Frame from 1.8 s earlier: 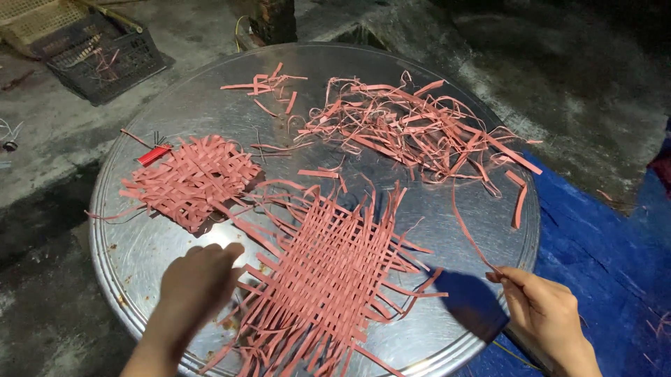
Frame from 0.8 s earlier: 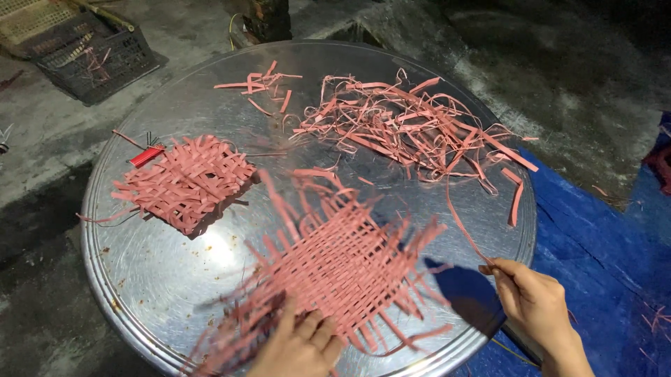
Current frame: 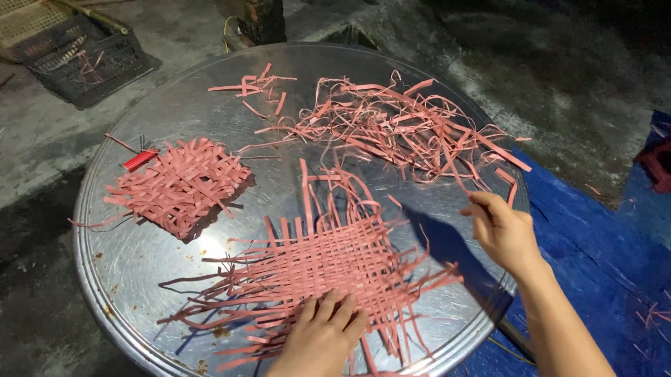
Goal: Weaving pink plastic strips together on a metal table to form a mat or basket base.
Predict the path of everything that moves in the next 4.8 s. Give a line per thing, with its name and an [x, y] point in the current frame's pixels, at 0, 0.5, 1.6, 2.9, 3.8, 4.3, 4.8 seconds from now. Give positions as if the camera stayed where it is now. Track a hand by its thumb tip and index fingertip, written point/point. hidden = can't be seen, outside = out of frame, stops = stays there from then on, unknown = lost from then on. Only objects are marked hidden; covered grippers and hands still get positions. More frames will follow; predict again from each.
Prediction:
large pink woven mat with loose ends: [330, 276] [335, 286] stops
long thin pink plastic strip: [457, 176] [384, 181] [369, 192] [392, 213] [371, 219] stops
left hand: [352, 339]/[361, 314] [360, 262]/[370, 246] [365, 246]/[376, 225] [367, 242]/[371, 227] [380, 243]/[366, 221] [375, 243]/[361, 223] [375, 242]/[360, 221]
right hand: [475, 210]/[472, 197] [409, 187]/[406, 194] [378, 194]/[376, 201] [372, 214]/[378, 213] [392, 213]/[400, 220] [401, 214]/[399, 219] [405, 213]/[404, 218]

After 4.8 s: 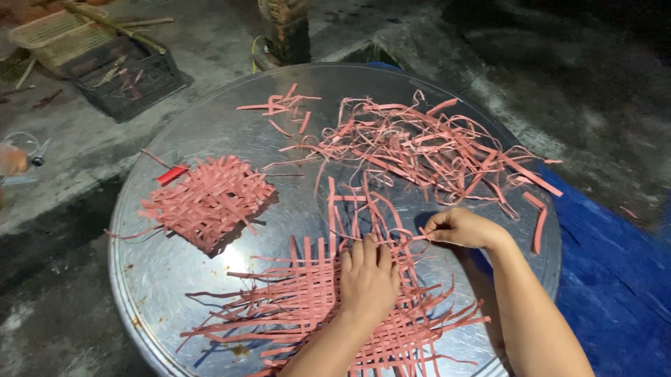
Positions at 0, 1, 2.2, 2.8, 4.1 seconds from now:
long thin pink plastic strip: [396, 243] [389, 242] [358, 238] [366, 232] [365, 228]
left hand: [397, 266]/[382, 243] [397, 264]/[381, 246] [383, 272]/[374, 244] [364, 240]/[368, 233] [375, 233]/[374, 233]
right hand: [428, 236]/[427, 241] [420, 241]/[415, 244] [388, 251]/[386, 248] [387, 247]/[379, 239] [393, 245]/[386, 241]

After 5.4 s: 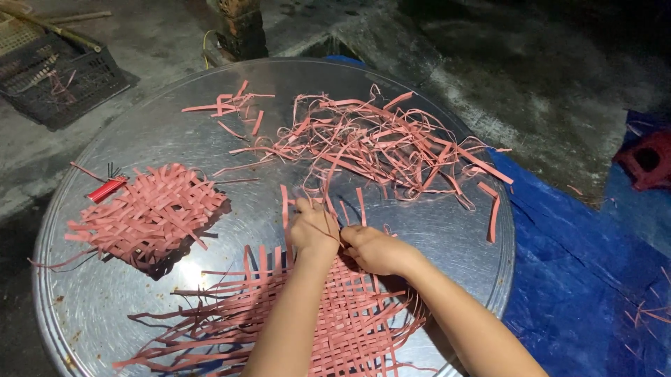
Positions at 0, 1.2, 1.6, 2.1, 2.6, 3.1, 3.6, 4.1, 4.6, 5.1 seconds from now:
long thin pink plastic strip: [318, 226] [336, 217] [329, 218] [314, 228] [365, 264] [278, 253] stops
left hand: [318, 209]/[312, 211] [332, 208]/[315, 209] [337, 203]/[331, 202] [323, 234]/[319, 239] [351, 270]/[353, 264] [309, 257]/[311, 252] [299, 254]/[300, 248] [301, 249]/[303, 247] [300, 257]/[301, 257] [301, 256]/[299, 256]
right hand: [353, 252]/[341, 242] [353, 253]/[347, 247] [348, 252]/[347, 247] [353, 251]/[342, 243] [351, 255]/[348, 253] [345, 258]/[343, 250] [339, 257]/[332, 241] [339, 259]/[331, 244] [343, 251]/[333, 245] [337, 255]/[322, 255]

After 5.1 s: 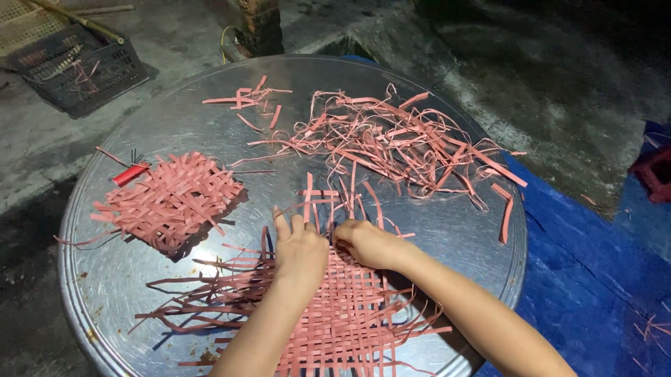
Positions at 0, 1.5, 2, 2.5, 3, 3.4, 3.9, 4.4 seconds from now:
left hand: [316, 245]/[314, 245] [317, 242]/[322, 247] [321, 240]/[331, 244] [328, 243]/[330, 240] [341, 240]/[334, 233] [339, 244]/[338, 240] [324, 232]/[329, 240] [322, 232]/[331, 246]
right hand: [351, 247]/[336, 246] [339, 241]/[341, 241] [341, 241]/[337, 238] [341, 241]/[338, 239] [340, 240]/[344, 242] [343, 241]/[346, 243] [349, 246]/[347, 239] [343, 241]/[346, 234]

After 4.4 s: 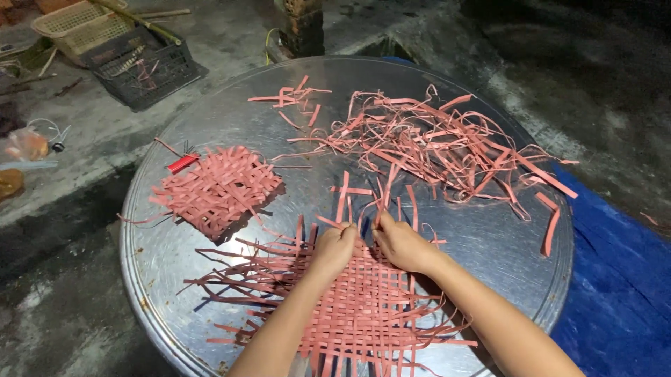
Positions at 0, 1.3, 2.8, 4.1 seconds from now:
left hand: [356, 227]/[363, 242] [347, 241]/[351, 243] [356, 228]/[360, 235] [349, 223]/[348, 221]
right hand: [375, 238]/[379, 232] [370, 242]/[369, 241] [355, 240]/[360, 245] [362, 233]/[361, 237]

